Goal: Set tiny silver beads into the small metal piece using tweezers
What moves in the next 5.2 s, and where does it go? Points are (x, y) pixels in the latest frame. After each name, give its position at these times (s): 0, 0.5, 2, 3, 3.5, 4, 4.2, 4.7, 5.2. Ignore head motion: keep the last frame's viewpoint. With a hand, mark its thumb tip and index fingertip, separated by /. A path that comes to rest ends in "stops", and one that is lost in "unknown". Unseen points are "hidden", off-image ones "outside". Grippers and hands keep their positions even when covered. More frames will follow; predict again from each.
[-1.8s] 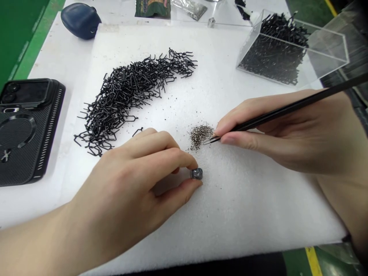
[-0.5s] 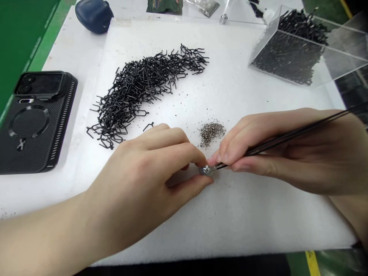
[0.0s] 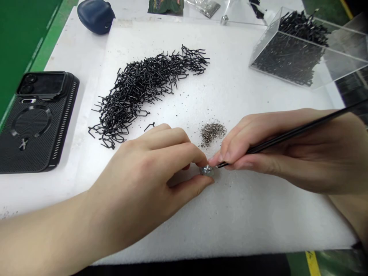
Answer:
black tweezers: (290, 134) (303, 106) (299, 108) (300, 110) (298, 133) (294, 144) (294, 143) (296, 135) (303, 112)
right hand: (224, 170)/(229, 168) (225, 142)/(237, 138) (220, 140)/(229, 136) (221, 138)/(230, 139) (231, 165)/(237, 166) (224, 171)/(229, 174) (228, 173)/(232, 176) (230, 160)/(233, 163) (223, 140)/(232, 141)

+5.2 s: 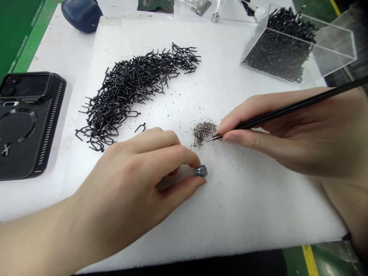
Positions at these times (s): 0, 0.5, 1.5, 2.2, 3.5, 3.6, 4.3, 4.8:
black tweezers: (290, 109) (285, 132) (281, 140) (273, 127) (260, 141) stops
small metal piece: (201, 171) (200, 171) (199, 170) (200, 171) (198, 174) (199, 173) (194, 171) (187, 149)
black forked plastic part: hidden hidden hidden hidden hidden hidden (172, 43) (223, 102)
left hand: (192, 166)/(196, 171) (195, 166)/(196, 173) (194, 168)/(194, 171) (193, 168)/(193, 172) (191, 174)/(200, 174) (191, 175)/(200, 175) (188, 178)/(197, 176) (182, 166)/(206, 147)
right hand: (215, 139)/(222, 141) (220, 164)/(221, 164) (217, 176)/(220, 172) (264, 106)/(246, 114) (186, 72)/(175, 82) (185, 74)/(175, 84) (186, 50)/(166, 55) (223, 111)/(228, 96)

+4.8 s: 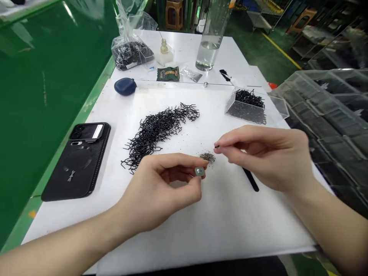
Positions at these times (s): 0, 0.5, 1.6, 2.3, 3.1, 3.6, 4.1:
small metal piece: (200, 172) (201, 165) (204, 162) (207, 168) (207, 170) (206, 169) (205, 181)
black forked plastic part: (217, 146) (216, 160) (213, 162) (216, 170) (217, 171) (217, 169) (232, 146)
left hand: (197, 183)/(211, 170) (207, 176)/(206, 162) (216, 170)/(207, 158) (218, 183)/(209, 164) (223, 182)/(210, 165) (220, 179)/(211, 163) (217, 186)/(223, 185)
right hand: (218, 149)/(219, 146) (217, 164)/(224, 153) (213, 165)/(227, 143) (214, 168)/(224, 168) (216, 172)/(226, 172) (217, 168)/(229, 166) (233, 149)/(249, 134)

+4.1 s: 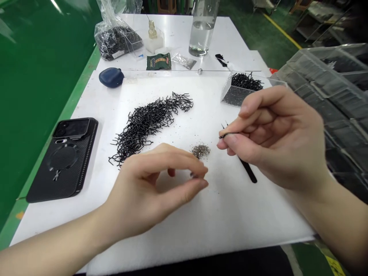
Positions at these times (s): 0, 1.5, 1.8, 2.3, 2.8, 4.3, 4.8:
black tweezers: (243, 161) (243, 161) (243, 161) (243, 161) (243, 161) (239, 154) (275, 106)
small metal piece: (194, 176) (203, 183) (203, 183) (203, 183) (203, 183) (199, 183) (200, 186)
black forked plastic part: (225, 136) (218, 143) (219, 143) (203, 157) (202, 160) hidden hidden
left hand: (209, 181)/(214, 179) (177, 170)/(226, 153) (179, 168)/(229, 149) (200, 169)/(215, 158) (199, 171)/(214, 163) (195, 183)/(202, 179) (194, 182)/(204, 183)
right hand: (226, 140)/(242, 120) (212, 151)/(232, 134) (213, 150)/(235, 134) (199, 169)/(210, 138) (198, 172)/(207, 138) (232, 152)/(235, 140) (229, 126)/(229, 131)

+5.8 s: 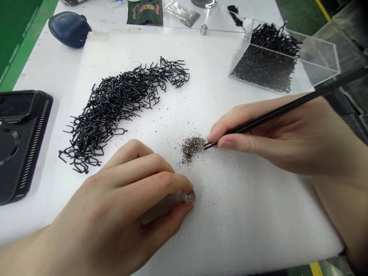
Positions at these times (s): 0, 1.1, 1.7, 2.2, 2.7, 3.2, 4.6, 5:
black tweezers: (287, 108) (285, 113) (288, 112) (271, 155) (269, 157) (267, 155) (277, 144) (278, 147)
left hand: (181, 194)/(191, 199) (180, 191)/(190, 198) (179, 187)/(189, 193) (182, 190)/(188, 193) (183, 191)/(188, 192) (179, 196)/(174, 214) (184, 189)/(189, 196) (182, 190)/(186, 200)
right hand: (206, 151)/(210, 145) (208, 149)/(206, 147) (212, 146)/(217, 148) (206, 197)/(201, 201) (205, 203)/(206, 201) (203, 196)/(204, 194) (208, 196)/(204, 197) (207, 192)/(205, 199)

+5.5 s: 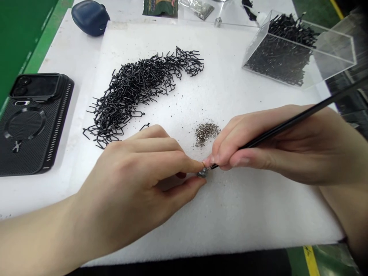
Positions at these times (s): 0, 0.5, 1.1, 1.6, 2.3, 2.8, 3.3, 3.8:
black tweezers: (290, 123) (292, 117) (306, 91) (310, 94) (269, 138) (270, 137) (275, 135) (282, 129)
left hand: (194, 168)/(200, 176) (219, 191)/(213, 176) (191, 171)/(209, 167) (193, 167)/(192, 170) (195, 168)/(193, 171) (195, 169)/(195, 174) (193, 169)/(192, 174) (194, 170)/(195, 172)
right hand: (223, 170)/(223, 171) (230, 154)/(232, 159) (226, 132)/(229, 135) (232, 128)/(237, 138) (216, 170)/(213, 169) (217, 166)/(214, 170) (217, 169)/(216, 174) (263, 123)/(254, 116)

